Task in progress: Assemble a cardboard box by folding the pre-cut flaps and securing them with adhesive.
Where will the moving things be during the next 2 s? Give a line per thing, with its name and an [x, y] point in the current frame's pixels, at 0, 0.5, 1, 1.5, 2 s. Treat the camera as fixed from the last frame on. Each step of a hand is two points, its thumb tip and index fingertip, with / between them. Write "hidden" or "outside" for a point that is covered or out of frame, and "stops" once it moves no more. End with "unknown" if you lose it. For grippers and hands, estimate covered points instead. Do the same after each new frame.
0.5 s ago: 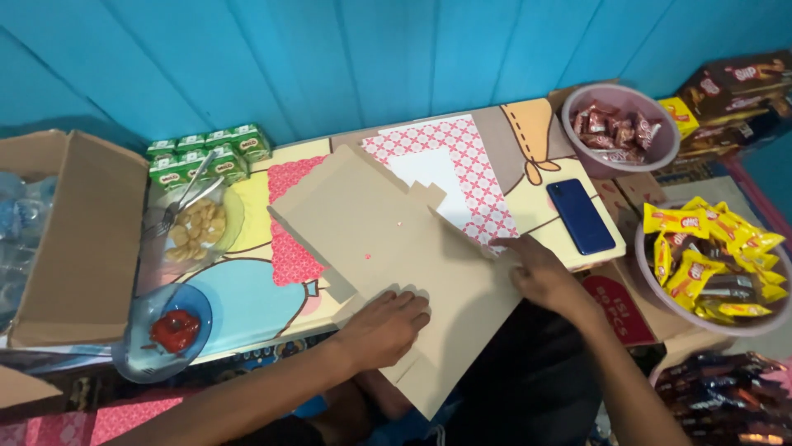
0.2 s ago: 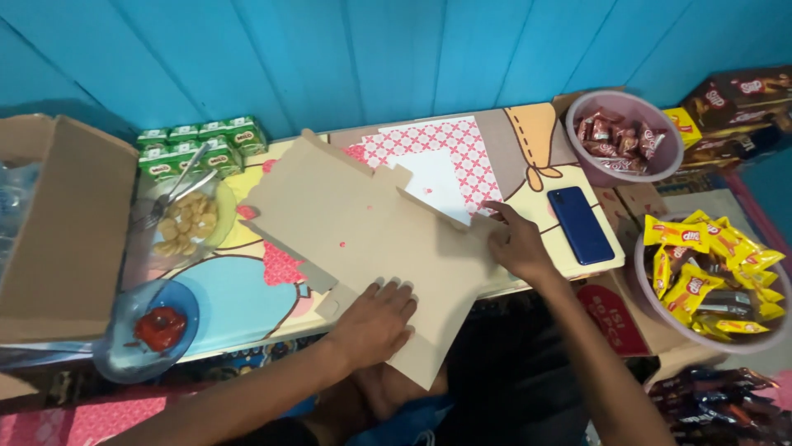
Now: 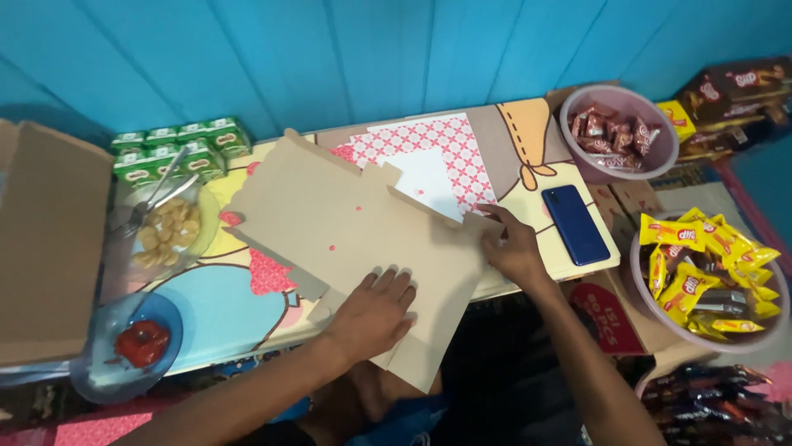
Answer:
flat pre-cut cardboard box blank: [361, 256] [361, 254] [370, 251] [374, 243] [375, 242]
left hand: [413, 320]/[415, 290] [463, 303]/[465, 266] [461, 289]/[487, 252] [469, 280]/[485, 249] [469, 282]/[487, 254]
right hand: [487, 237]/[481, 206] [491, 236]/[492, 205] [502, 233]/[500, 225] [495, 247]/[488, 234] [499, 250]/[490, 233]

